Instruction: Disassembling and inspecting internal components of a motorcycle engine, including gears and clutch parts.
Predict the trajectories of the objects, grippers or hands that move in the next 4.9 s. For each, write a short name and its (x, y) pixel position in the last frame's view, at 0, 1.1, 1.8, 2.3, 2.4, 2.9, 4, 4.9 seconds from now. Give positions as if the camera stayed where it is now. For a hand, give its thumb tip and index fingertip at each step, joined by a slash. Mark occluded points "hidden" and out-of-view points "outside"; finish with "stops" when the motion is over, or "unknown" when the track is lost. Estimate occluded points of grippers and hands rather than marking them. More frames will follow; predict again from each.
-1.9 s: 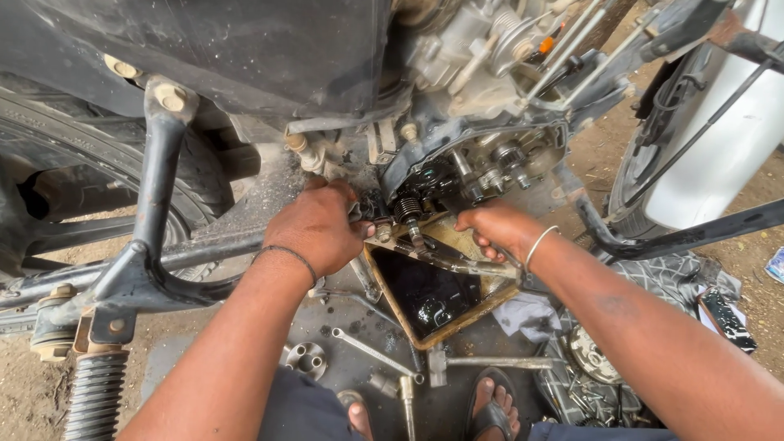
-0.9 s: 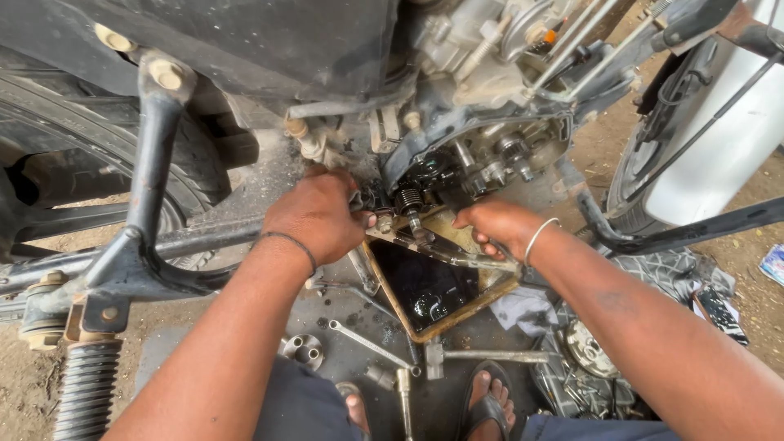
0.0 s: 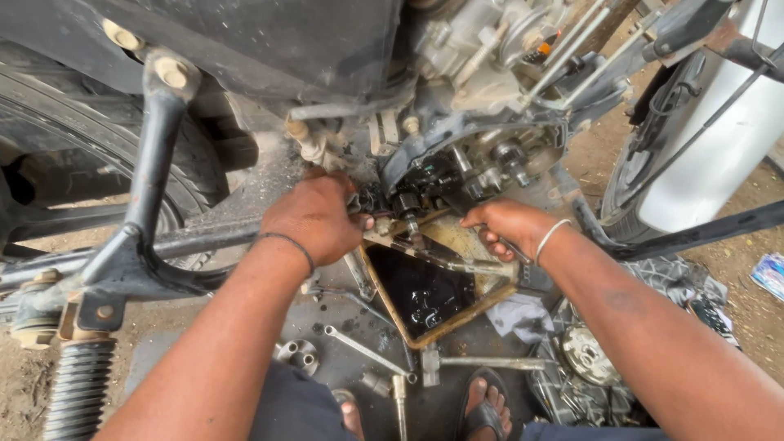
flat metal file: (469, 211) (434, 268) (473, 259) (462, 204) (460, 205) (474, 239) (482, 240) (477, 213)
left hand: (370, 224)/(349, 190) (363, 224)/(344, 196) (355, 211)/(344, 179) (363, 215)/(342, 183) (365, 217)/(343, 185) (366, 215)/(345, 183) (365, 209)/(344, 176) (361, 210)/(343, 176)
right hand: (464, 222)/(468, 229) (418, 291)/(443, 256) (457, 281)/(471, 247) (467, 228)/(463, 196) (463, 229)/(461, 196) (482, 263)/(465, 231) (494, 267)/(478, 240) (479, 241)/(479, 202)

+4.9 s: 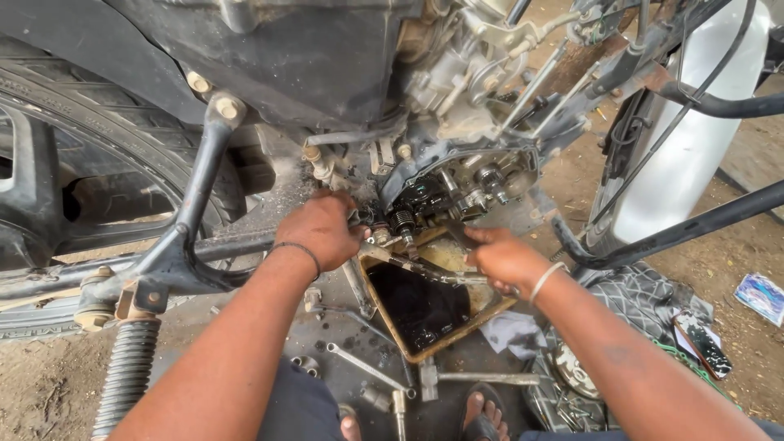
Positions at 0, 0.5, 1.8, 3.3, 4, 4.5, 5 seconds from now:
flat metal file: (464, 239) (446, 233) (451, 305) (461, 276) (434, 288) (388, 310) (425, 338)
left hand: (364, 233)/(349, 205) (367, 235)/(350, 207) (361, 234)/(354, 211) (353, 239)/(347, 232) (355, 231)/(350, 219) stops
right hand: (466, 263)/(466, 230) (446, 252)/(446, 221) (463, 332)/(456, 295) (449, 292)/(460, 267) (430, 309)/(442, 278) (409, 328)/(416, 286) (456, 383)/(456, 346)

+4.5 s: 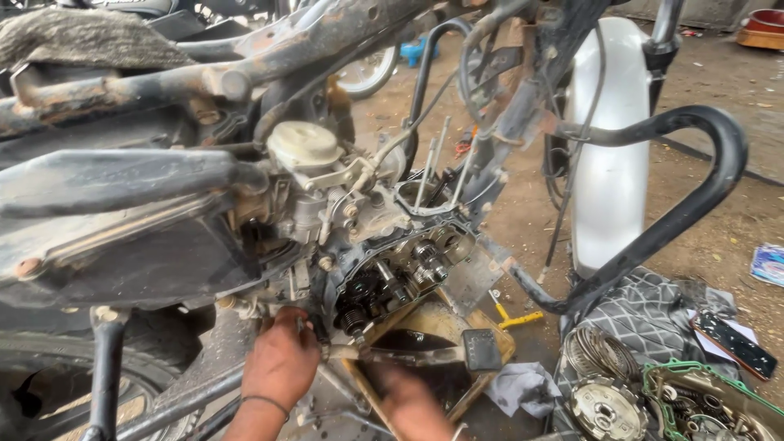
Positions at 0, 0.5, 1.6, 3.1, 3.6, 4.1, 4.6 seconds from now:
flat metal file: (380, 382) (417, 407) (470, 325) (419, 353) (416, 348) (419, 353) (421, 354)
left hand: (307, 329)/(300, 316) (309, 331)/(301, 318) (505, 365)/(491, 353) (526, 365)/(521, 349) stops
right hand: (404, 395)/(402, 347) outside/(450, 406) (473, 348)/(468, 340) (427, 379)/(423, 347) (425, 375)/(422, 334) (421, 385)/(418, 355) (420, 386)/(416, 358)

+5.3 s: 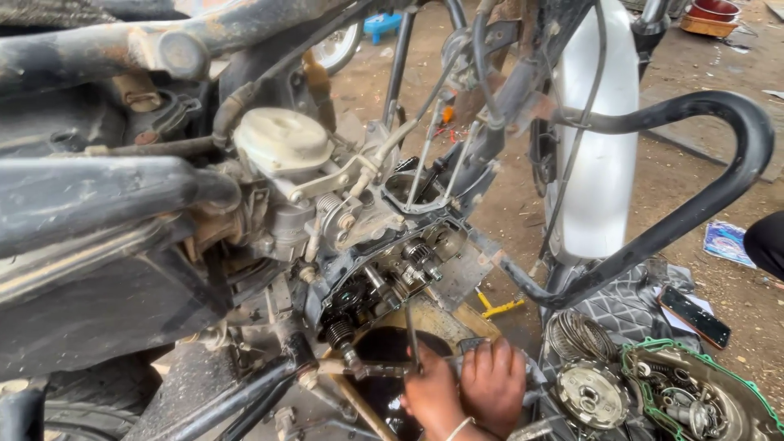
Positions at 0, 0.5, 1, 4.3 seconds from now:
flat metal file: (413, 343) (496, 320) (643, 257) (533, 361)
left hand: (521, 366)/(511, 348) (522, 362)/(520, 344) (499, 405)/(504, 372) outside
right hand: (414, 372)/(414, 347) (497, 345)/(474, 337) (612, 279)/(611, 274) (513, 352)/(515, 341)

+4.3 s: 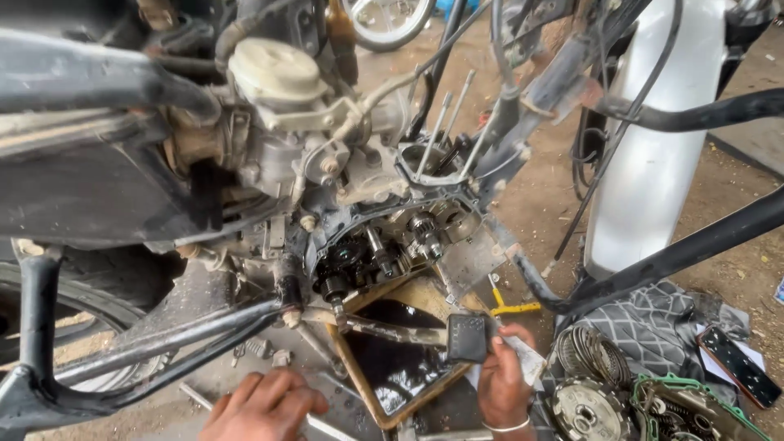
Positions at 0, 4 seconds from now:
left hand: (322, 436)/(315, 411) (329, 400)/(341, 376)
right hand: (500, 342)/(505, 331) (484, 271)/(481, 279)

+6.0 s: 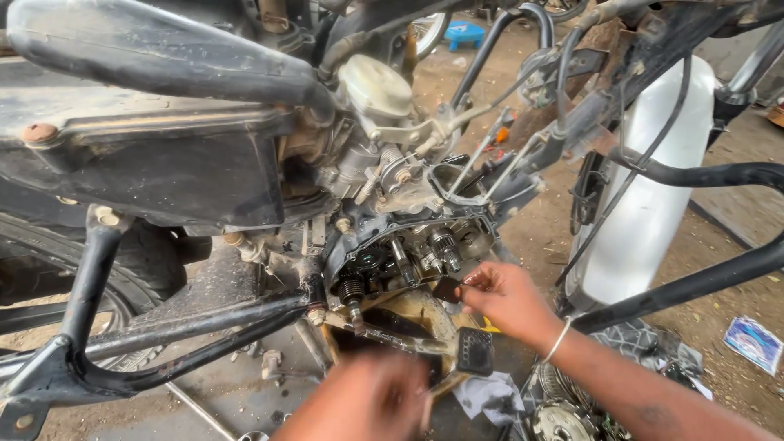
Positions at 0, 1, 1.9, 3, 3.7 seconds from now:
left hand: (432, 388)/(430, 381) (437, 296)/(432, 304) (437, 293)/(429, 305) (439, 291)/(430, 305) (427, 287)/(420, 293)
right hand: (463, 294)/(463, 292) (473, 282)/(466, 264) (471, 303)/(468, 260) (461, 301)/(470, 274) (482, 297)/(492, 254)

